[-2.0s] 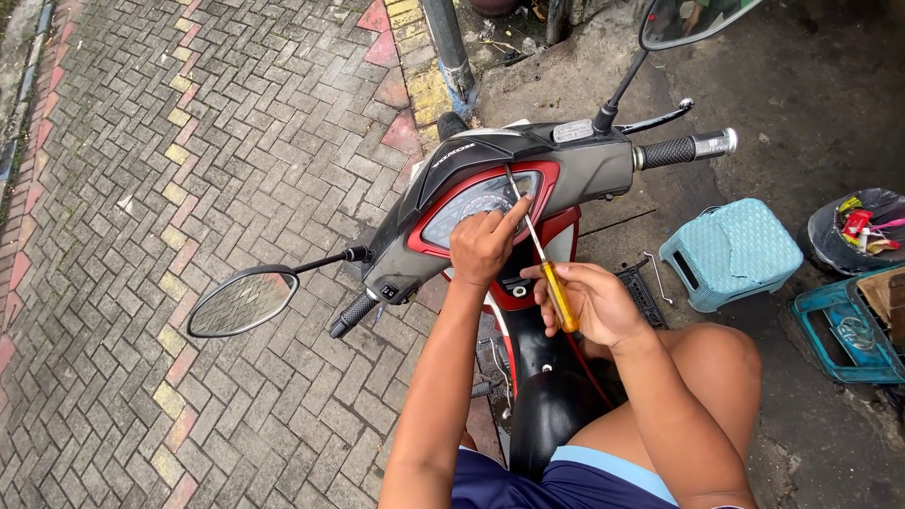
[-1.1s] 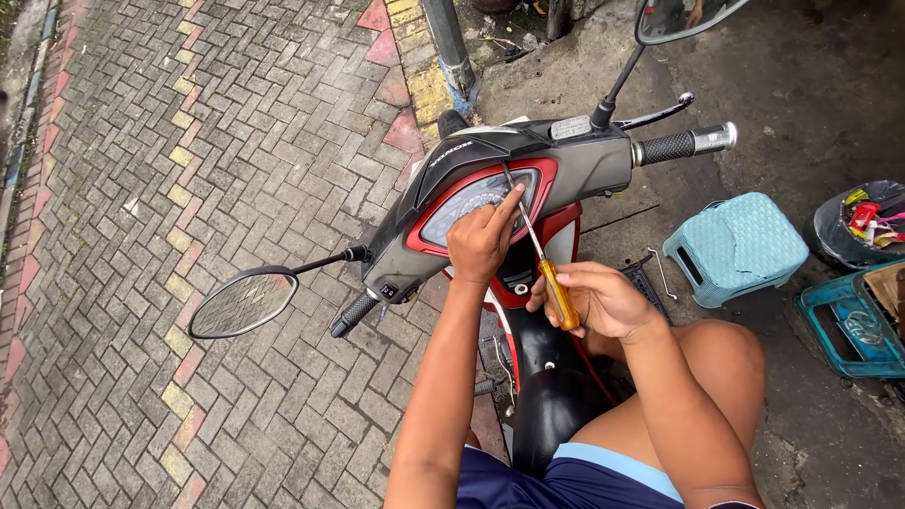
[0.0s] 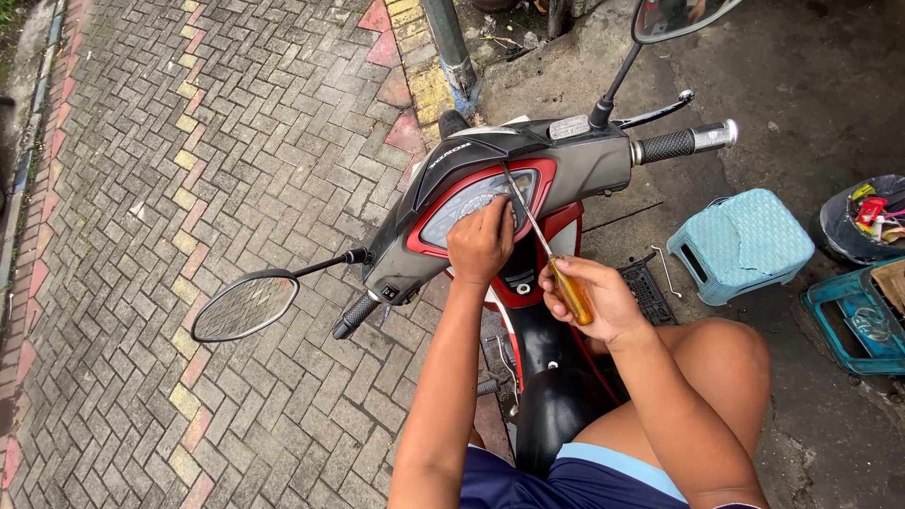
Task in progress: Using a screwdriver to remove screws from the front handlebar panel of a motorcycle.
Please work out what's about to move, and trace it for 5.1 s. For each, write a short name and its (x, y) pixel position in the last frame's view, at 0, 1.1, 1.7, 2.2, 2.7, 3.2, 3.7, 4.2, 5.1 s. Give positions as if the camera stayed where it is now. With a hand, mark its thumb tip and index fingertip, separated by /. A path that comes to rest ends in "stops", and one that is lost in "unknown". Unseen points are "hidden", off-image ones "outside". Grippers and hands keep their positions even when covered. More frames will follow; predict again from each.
left hand: (506, 206)/(504, 202) (501, 203)/(502, 196) (498, 178)/(496, 193) (497, 177)/(498, 182) (497, 173)/(496, 173) (497, 173)/(497, 170) (492, 166)/(494, 164) (494, 166)/(494, 164) (501, 169)/(497, 169)
right hand: (561, 263)/(542, 272) (549, 266)/(538, 270) (538, 266)/(534, 271) (538, 269)/(531, 274) (542, 265)/(530, 270) (549, 260)/(532, 272) (552, 254)/(530, 268) (534, 265)/(539, 270) (554, 272)/(564, 264)

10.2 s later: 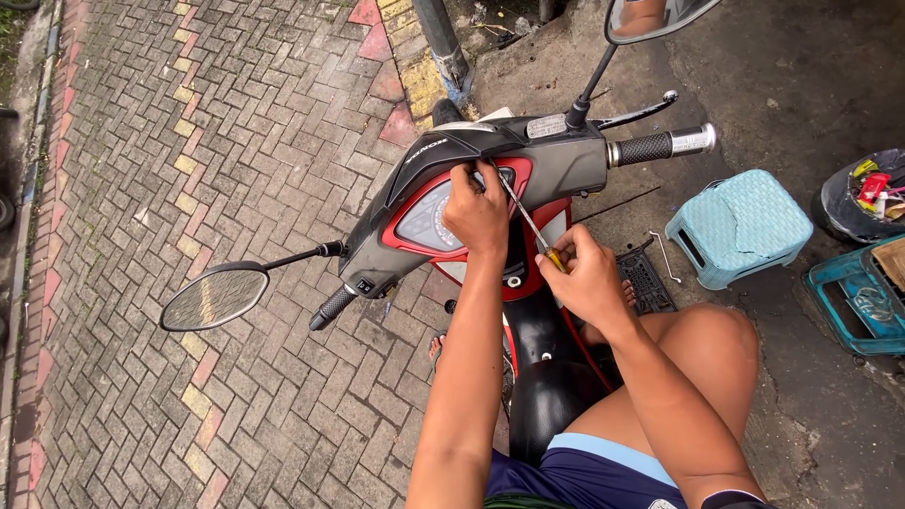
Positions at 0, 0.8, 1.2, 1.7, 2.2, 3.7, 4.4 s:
yellow-handled screwdriver: (542, 239) (541, 239) (541, 239) (536, 241) (532, 241) (519, 257) (518, 251)
left hand: (477, 166)/(474, 171) (480, 164)/(473, 169) (479, 167)/(473, 170) (471, 177)/(471, 172) (470, 175)/(474, 170) (470, 184)/(473, 182) (357, 324)/(343, 309)
right hand: (543, 264)/(557, 254) (541, 266)/(557, 254) (541, 266)/(557, 254) (541, 267)/(552, 260) (534, 265)/(544, 259) (524, 265)/(510, 270) (522, 259)/(510, 262)

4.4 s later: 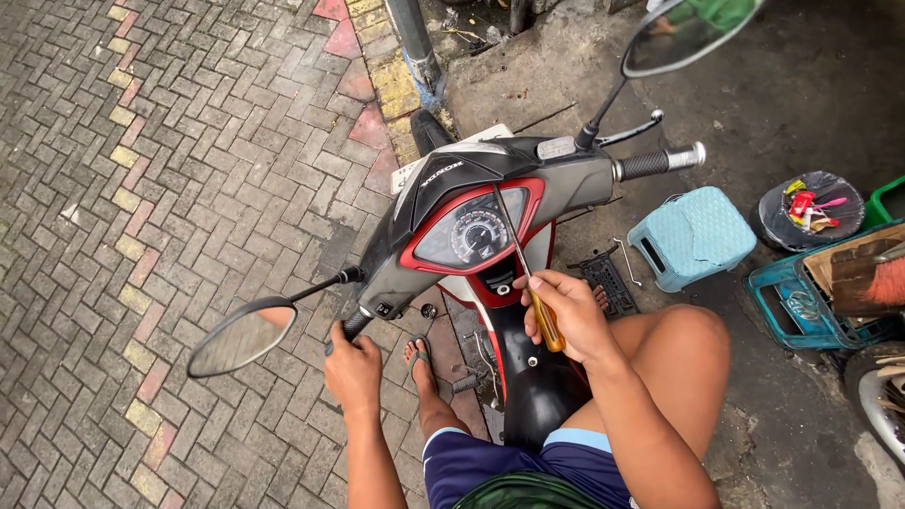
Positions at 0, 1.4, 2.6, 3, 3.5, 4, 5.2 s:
yellow-handled screwdriver: (527, 274) (512, 206) (505, 196) stops
left hand: (356, 342)/(340, 327) (457, 233)/(469, 225) (460, 241)/(470, 232) stops
right hand: (532, 282)/(518, 284) (480, 199)/(482, 194) (482, 190)/(478, 188) stops

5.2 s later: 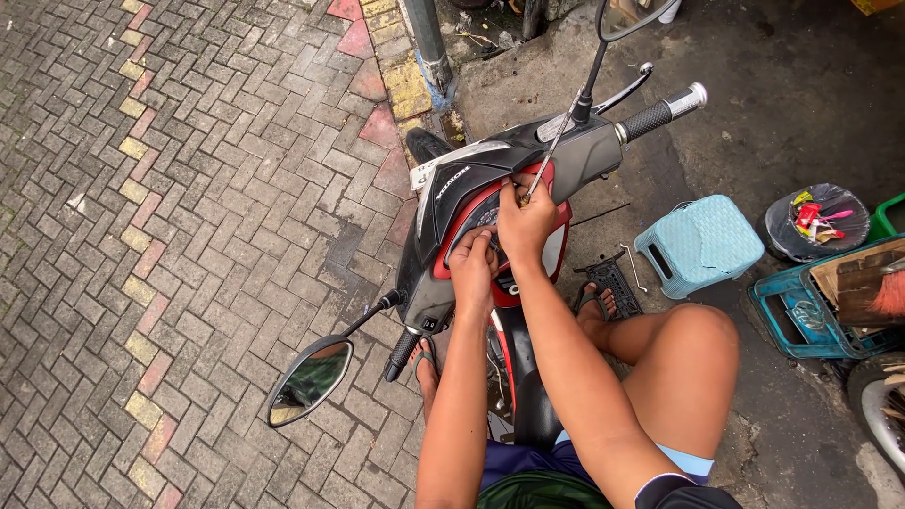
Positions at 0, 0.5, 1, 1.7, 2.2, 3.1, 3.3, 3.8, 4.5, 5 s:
yellow-handled screwdriver: (533, 187) (545, 201) (541, 248) (510, 286) (492, 231) (476, 228) (477, 227) (471, 220) (470, 224) (463, 229)
left hand: (487, 234)/(496, 228) (487, 234)/(496, 228) (494, 255)/(495, 247) (475, 289)/(478, 294) (438, 257)/(414, 241) (434, 254)/(422, 238) stops
right hand: (507, 182)/(508, 184) (516, 195)/(513, 193) (506, 254)/(503, 249) (484, 291)/(479, 288) (468, 245)/(464, 238) (455, 241)/(453, 234) stops

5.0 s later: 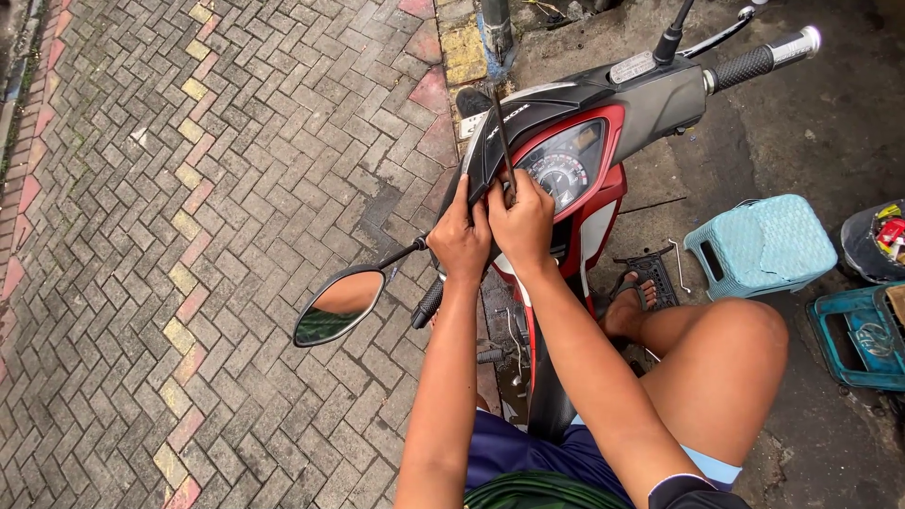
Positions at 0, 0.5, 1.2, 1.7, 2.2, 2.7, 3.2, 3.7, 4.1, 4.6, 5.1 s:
yellow-handled screwdriver: (511, 174) (507, 174) (506, 174) (507, 174) (528, 181) (542, 256) (533, 257) stops
right hand: (497, 182)/(497, 183) (496, 186)/(501, 181) (495, 179)/(497, 180) (491, 185)/(498, 178) (515, 206)/(531, 189) (556, 289)/(546, 254) (544, 285)/(536, 251) stops

